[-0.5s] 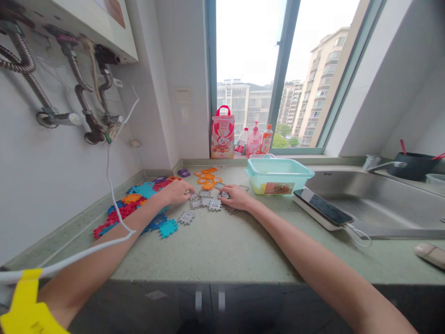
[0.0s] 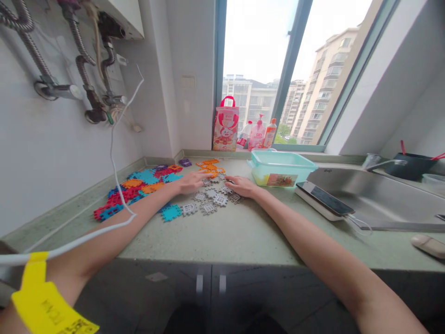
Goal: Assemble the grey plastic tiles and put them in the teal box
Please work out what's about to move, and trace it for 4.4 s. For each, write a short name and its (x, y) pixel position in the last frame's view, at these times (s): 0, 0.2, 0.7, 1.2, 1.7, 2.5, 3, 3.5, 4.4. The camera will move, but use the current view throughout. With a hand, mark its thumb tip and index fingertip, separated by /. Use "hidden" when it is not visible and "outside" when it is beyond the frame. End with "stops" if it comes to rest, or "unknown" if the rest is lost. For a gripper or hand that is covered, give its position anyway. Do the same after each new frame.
stack of grey plastic tiles: (229, 189) (229, 190) (231, 195) (238, 183) (240, 183) (234, 186) (236, 179) (224, 182) (221, 183)
left hand: (203, 183)/(214, 177) (206, 184)/(215, 179) (200, 178)/(201, 177) (200, 185)/(205, 186) (205, 188)/(201, 187) (204, 185)/(200, 177) (197, 187)/(197, 180) (205, 189)/(203, 183) (205, 189)/(204, 183)
right hand: (225, 184)/(222, 180) (224, 182)/(221, 175) (228, 184)/(223, 186) (245, 186)/(235, 180) (244, 186)/(238, 183) (234, 191)/(228, 187) (236, 185)/(233, 178) (221, 187)/(217, 181) (222, 186)/(220, 183)

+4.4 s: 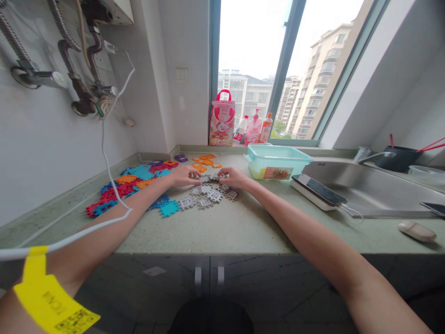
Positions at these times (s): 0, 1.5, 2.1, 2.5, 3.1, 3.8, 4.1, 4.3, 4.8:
stack of grey plastic tiles: (218, 177) (225, 176) (223, 177) (219, 174) (214, 180) (227, 177) (227, 175) (230, 158) (284, 144)
left hand: (202, 183)/(201, 178) (207, 183)/(204, 178) (206, 183)/(204, 178) (209, 184)/(209, 177) (204, 176)/(203, 175) (200, 173)/(199, 174) unknown
right hand: (220, 180)/(217, 177) (222, 180)/(223, 172) (224, 180)/(221, 178) (216, 177)/(215, 172) (211, 186)/(212, 179) (225, 181)/(226, 174) (226, 180)/(225, 173) (233, 164)/(229, 155) (279, 149)/(283, 143)

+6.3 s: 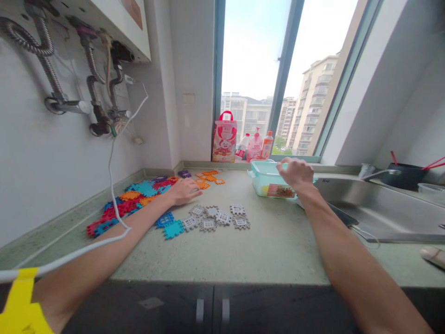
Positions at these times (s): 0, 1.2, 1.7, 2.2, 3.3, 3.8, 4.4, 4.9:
stack of grey plastic tiles: hidden hidden hidden hidden (247, 202) (249, 196) (238, 205) (248, 202)
teal plastic tile: (173, 228) (196, 211) (183, 203) (180, 201) stops
left hand: (203, 192)/(200, 192) (203, 197)/(199, 196) (190, 204)/(187, 201) (235, 192)/(244, 185) (235, 214)/(240, 209) (235, 211)/(239, 203) (221, 193)/(225, 190) (220, 191)/(222, 189)
right hand: (279, 164)/(281, 165) (208, 215)/(204, 209) (211, 214)/(208, 207) (214, 194)/(214, 192) (253, 211)/(241, 199) (253, 201)/(247, 195) (240, 211)/(235, 202) (252, 208)/(249, 203)

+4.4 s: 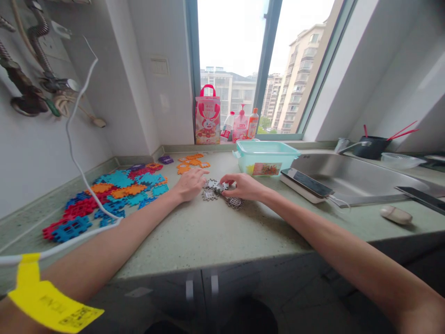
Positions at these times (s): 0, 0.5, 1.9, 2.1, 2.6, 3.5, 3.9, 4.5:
stack of grey plastic tiles: (222, 187) (232, 184) (270, 144) (269, 148) (268, 150) hidden hidden hidden
right hand: (224, 193)/(220, 185) (237, 190)/(233, 185) (268, 150)/(270, 143) (268, 151)/(268, 145) (268, 151)/(267, 150) (268, 151)/(267, 157) (263, 147)/(262, 140) (220, 185)/(214, 179)

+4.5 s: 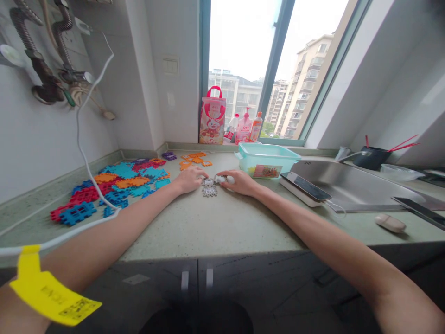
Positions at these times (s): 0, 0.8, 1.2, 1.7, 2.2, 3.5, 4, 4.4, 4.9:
stack of grey plastic tiles: (217, 180) (219, 183) (219, 182) (217, 179) (213, 191) hidden hidden hidden hidden
left hand: (202, 179)/(209, 179) (206, 179)/(205, 175) (206, 179)/(205, 175) (206, 179)/(205, 175) (206, 179)/(205, 175) (224, 180)/(222, 157) (239, 194)/(238, 180) unknown
right hand: (221, 183)/(216, 177) (223, 187)/(219, 184) (221, 189)/(218, 177) (218, 186)/(218, 179) (215, 199)/(213, 190) (202, 200)/(200, 164) (187, 192)/(185, 185) unknown

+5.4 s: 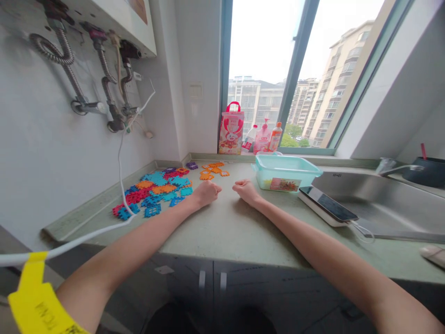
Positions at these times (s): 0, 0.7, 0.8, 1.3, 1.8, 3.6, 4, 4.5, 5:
orange plastic tile: (163, 189) (163, 189) (164, 189) (168, 188) (159, 183) (222, 191) stops
orange plastic tile: (145, 185) (145, 185) (145, 185) (145, 185) hidden (140, 173) (145, 182) (143, 183) (154, 175)
left hand: (212, 194)/(213, 200) (177, 215)/(176, 218) (179, 215)/(180, 204) (175, 206)/(173, 191) (175, 206)/(166, 182) (147, 171)/(143, 173) (149, 185)/(145, 180) (146, 187)/(146, 185) (160, 178)/(159, 174)
right hand: (232, 187)/(243, 190) (237, 194)/(243, 192) (238, 195)/(243, 193) (236, 199)/(242, 196) (235, 199)/(242, 197) (226, 194)/(223, 193) stops

